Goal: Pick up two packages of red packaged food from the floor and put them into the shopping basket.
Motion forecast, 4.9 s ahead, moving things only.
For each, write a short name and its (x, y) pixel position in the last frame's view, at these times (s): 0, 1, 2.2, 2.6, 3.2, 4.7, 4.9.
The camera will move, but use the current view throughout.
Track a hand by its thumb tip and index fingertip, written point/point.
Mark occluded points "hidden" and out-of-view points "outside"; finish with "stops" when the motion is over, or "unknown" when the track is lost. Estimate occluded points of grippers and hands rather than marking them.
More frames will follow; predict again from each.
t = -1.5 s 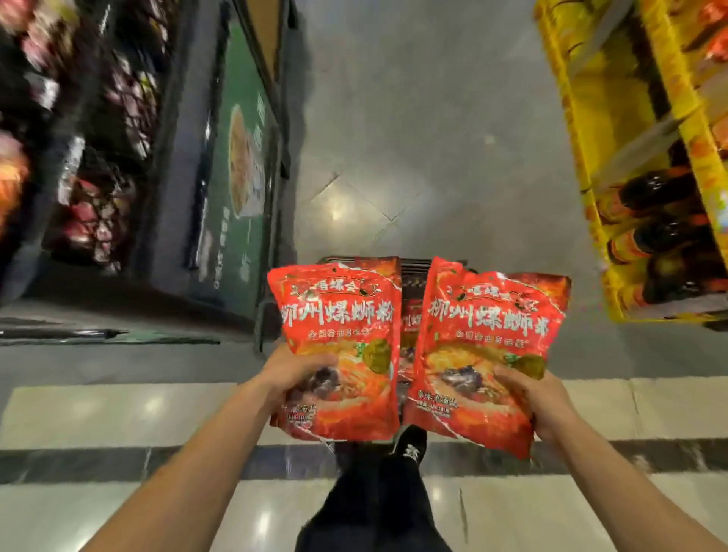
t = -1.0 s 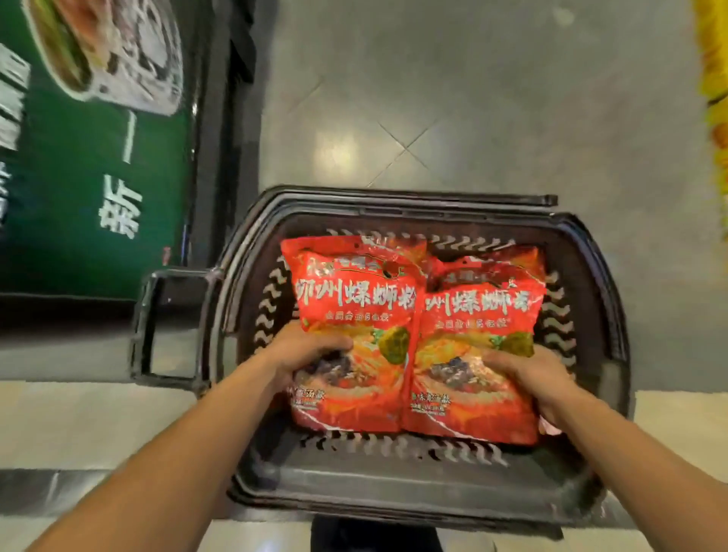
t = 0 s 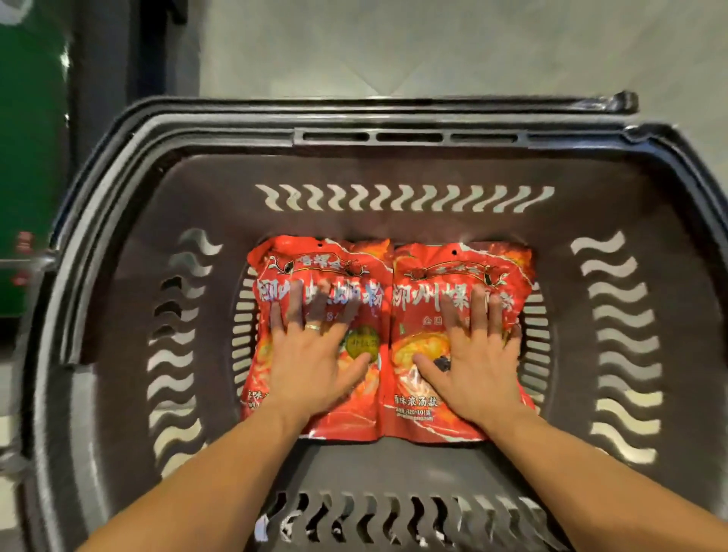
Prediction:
red noodle packet: (317, 338) (190, 541) hidden hidden hidden hidden hidden
red noodle packet: (460, 340) outside hidden hidden hidden hidden hidden

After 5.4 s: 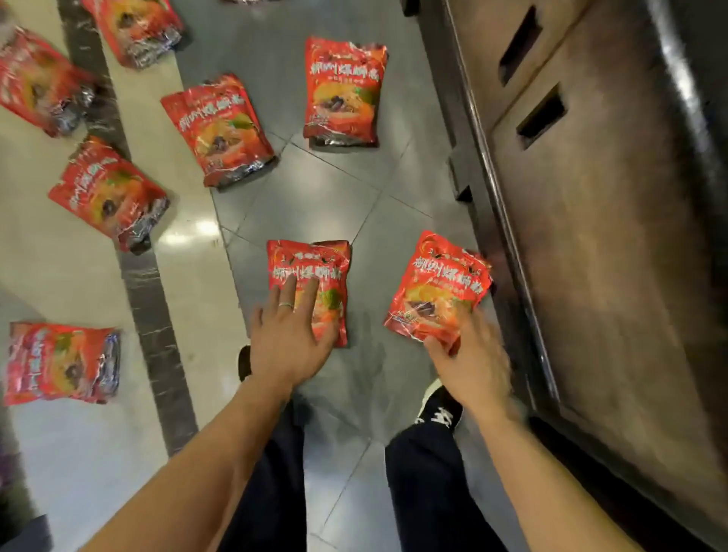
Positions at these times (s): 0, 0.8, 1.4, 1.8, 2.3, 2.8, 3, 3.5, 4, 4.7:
red noodle packet: (309, 291) (347, 281) (336, 291) (273, 212) hidden hidden hidden hidden hidden hidden
red noodle packet: (439, 291) (430, 289) (417, 294) (424, 231) hidden hidden hidden hidden hidden hidden
left hand: (337, 317)/(312, 277) (360, 283)/(336, 260) (342, 296)/(333, 289) (270, 218)/(267, 204) unknown
right hand: (426, 335)/(453, 301) (422, 295)/(466, 285) (407, 297)/(420, 287) (408, 244)/(434, 220) unknown

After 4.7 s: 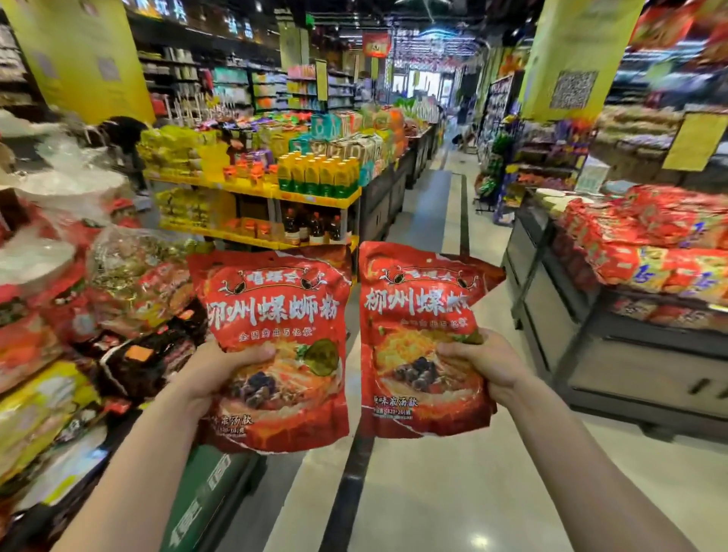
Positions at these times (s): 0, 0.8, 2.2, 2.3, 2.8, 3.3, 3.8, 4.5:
red noodle packet: (275, 348) (336, 242) (284, 311) (286, 319) (298, 363) (293, 367) (296, 382) (294, 358)
red noodle packet: (425, 339) (401, 244) (306, 290) (306, 300) (315, 343) (310, 345) (313, 354) (307, 337)
left hand: (278, 359)/(266, 333) (342, 246)/(319, 253) (286, 300)/(282, 320) (288, 307)/(284, 329) (295, 351)/(292, 368) (294, 364)/(279, 367) (303, 372)/(288, 374) (290, 350)/(277, 353)
right hand: (430, 356)/(437, 337) (405, 247)/(406, 244) (311, 289)/(308, 289) (310, 298)/(308, 298) (313, 340)/(311, 341) (313, 351)/(302, 343) (311, 363)/(301, 352) (300, 339)/(292, 334)

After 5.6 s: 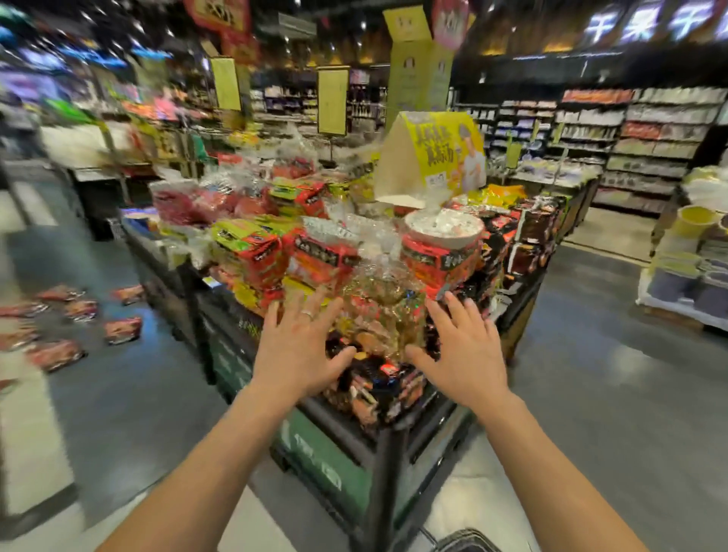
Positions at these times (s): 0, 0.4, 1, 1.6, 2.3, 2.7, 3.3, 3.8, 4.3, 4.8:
left hand: (356, 344)/(341, 291) (55, 358)/(39, 302) outside outside outside outside outside outside outside outside
right hand: (406, 342)/(427, 296) (152, 336)/(177, 280) (2, 309)/(14, 267) outside outside outside outside outside outside outside

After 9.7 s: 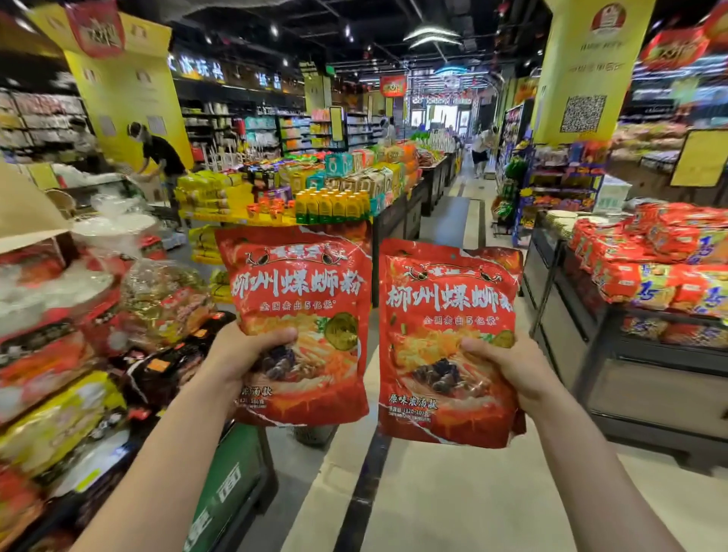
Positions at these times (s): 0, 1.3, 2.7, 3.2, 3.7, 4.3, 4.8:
red noodle packet: (298, 324) (357, 233) (299, 370) (310, 397) (308, 398) (307, 397) (308, 375)
red noodle packet: (450, 341) (394, 234) (318, 344) (326, 371) (326, 372) (326, 374) (321, 345)
left hand: (301, 333)/(282, 320) (354, 246)/(331, 256) (302, 364)/(297, 375) (308, 391)/(303, 399) (316, 386)/(305, 389) (313, 385)/(303, 390) (282, 315)/(267, 321)
right hand: (458, 345)/(468, 327) (396, 236)/(394, 236) (316, 340)/(317, 342) (321, 368)/(322, 365) (321, 378)/(314, 373) (320, 377)/(314, 374) (294, 311)/(287, 309)

